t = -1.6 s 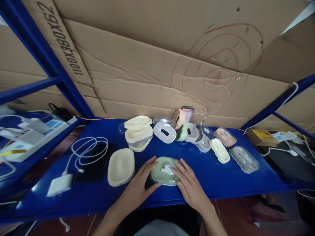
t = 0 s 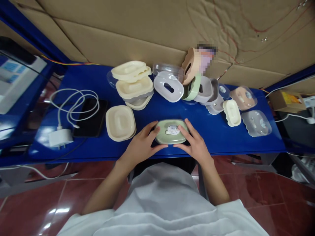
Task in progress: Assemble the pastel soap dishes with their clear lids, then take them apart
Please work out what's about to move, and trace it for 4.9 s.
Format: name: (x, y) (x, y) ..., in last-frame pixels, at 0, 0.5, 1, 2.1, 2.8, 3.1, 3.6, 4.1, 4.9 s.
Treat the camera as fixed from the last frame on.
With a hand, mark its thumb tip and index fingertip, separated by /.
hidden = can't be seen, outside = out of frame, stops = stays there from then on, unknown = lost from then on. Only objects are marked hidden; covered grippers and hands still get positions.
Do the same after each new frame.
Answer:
green soap dish with clear lid: (171, 132) (172, 130) (172, 128) (173, 128) (172, 128) (172, 127) (171, 127) (217, 118) (267, 108)
cream soap dish base: (121, 123) (121, 123) (121, 123) (121, 123) (121, 123) (121, 123) (121, 123) (121, 123) (160, 130)
left hand: (166, 144)/(162, 128) (165, 143)/(162, 127) (166, 139)/(162, 124) (164, 139)/(163, 125) (163, 138)/(162, 124) (162, 137)/(161, 123) (162, 137)/(161, 124) (160, 138)/(168, 129) (152, 144)/(165, 141)
right hand: (175, 145)/(178, 125) (176, 144)/(178, 127) (176, 140)/(178, 123) (176, 140)/(179, 123) (177, 138)/(179, 123) (176, 138)/(178, 122) (177, 138)/(178, 122) (217, 130)/(237, 116) (270, 98)/(285, 100)

